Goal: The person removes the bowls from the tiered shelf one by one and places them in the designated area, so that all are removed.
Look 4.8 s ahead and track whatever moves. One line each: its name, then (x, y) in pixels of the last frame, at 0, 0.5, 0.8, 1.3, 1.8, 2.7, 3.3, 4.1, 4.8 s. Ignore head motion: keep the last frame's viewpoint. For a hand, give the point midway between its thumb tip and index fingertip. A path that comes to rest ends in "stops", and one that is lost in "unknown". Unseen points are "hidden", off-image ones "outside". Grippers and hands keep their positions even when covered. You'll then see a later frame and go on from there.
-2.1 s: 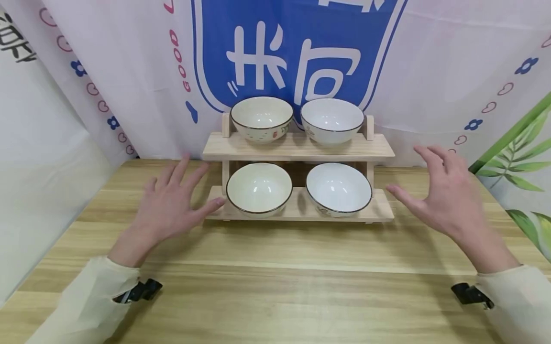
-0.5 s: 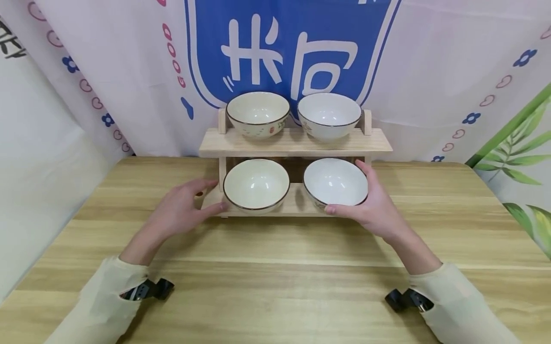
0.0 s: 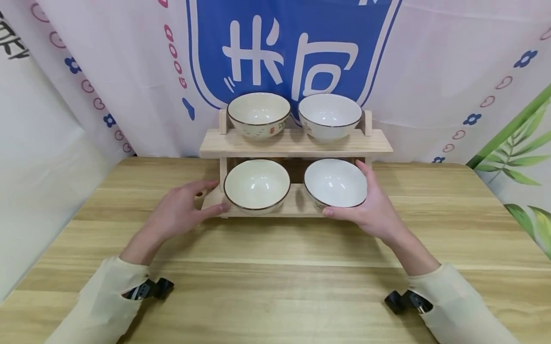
white ceramic bowl with brown rim: (336, 184) (335, 185) (336, 185) (336, 185) (336, 189) (334, 201) (325, 215) (300, 242) (283, 247)
right hand: (335, 182) (335, 182) (334, 181) (335, 183) (334, 186) (330, 198) (323, 212) (299, 237) (282, 241)

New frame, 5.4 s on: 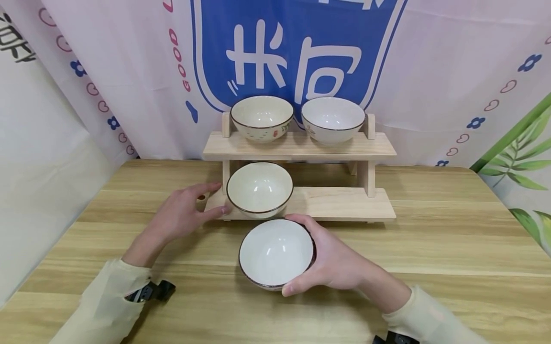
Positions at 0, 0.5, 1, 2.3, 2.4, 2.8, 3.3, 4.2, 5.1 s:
right hand: (276, 249) (273, 250) (272, 253) (283, 217) (282, 213) (282, 200) (273, 191) (260, 187) (258, 187)

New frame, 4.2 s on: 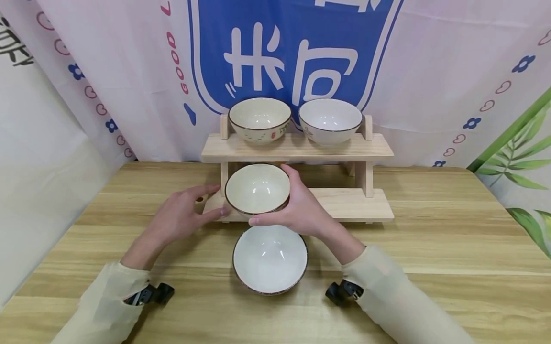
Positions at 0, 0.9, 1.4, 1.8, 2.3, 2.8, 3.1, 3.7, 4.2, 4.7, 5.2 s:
cream ceramic bowl with brown rim: (257, 191) (256, 191) (258, 191) (263, 192) (274, 192) (297, 196) (306, 202) (330, 216) (342, 231) (347, 243) (346, 251)
right hand: (259, 188) (256, 188) (257, 188) (262, 188) (275, 188) (296, 193) (304, 198) (329, 213) (341, 229) (347, 238) (347, 246)

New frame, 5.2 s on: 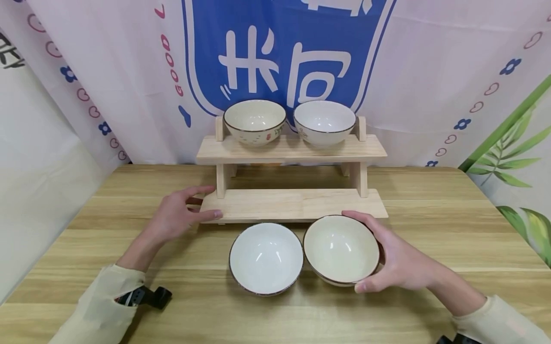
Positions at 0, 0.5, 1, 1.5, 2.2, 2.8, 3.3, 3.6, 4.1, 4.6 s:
right hand: (342, 246) (342, 248) (339, 251) (339, 253) (339, 254) (342, 238) (351, 188) (350, 170) (345, 145) (342, 129)

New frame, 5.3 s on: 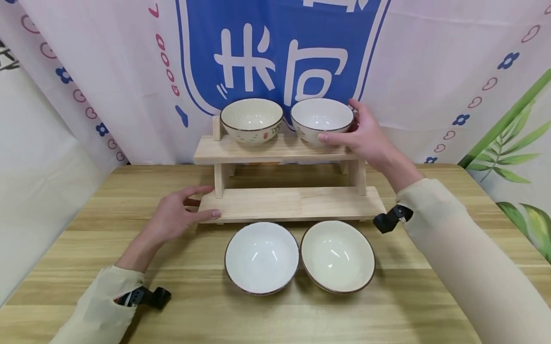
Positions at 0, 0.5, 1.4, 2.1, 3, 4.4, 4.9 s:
white ceramic bowl with brown rim: (322, 121) (322, 121) (321, 121) (322, 122) (324, 125) (347, 137) (359, 144)
right hand: (328, 116) (324, 114) (322, 115) (322, 116) (324, 118) (347, 131) (359, 137)

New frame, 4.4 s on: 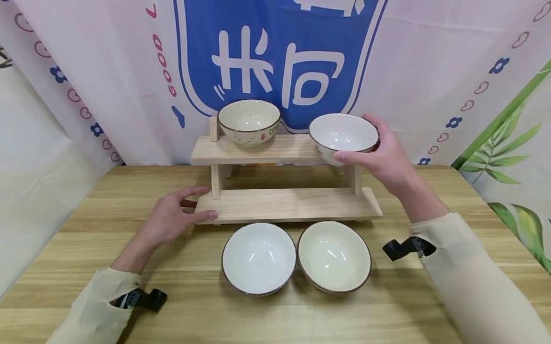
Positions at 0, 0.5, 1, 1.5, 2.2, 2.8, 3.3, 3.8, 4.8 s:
white ceramic bowl with brown rim: (343, 139) (356, 146) (371, 162) (390, 179) (407, 217) (409, 240) (406, 247) stops
right hand: (343, 133) (355, 139) (371, 159) (390, 178) (409, 212) (410, 233) (408, 240) (413, 246) (404, 227)

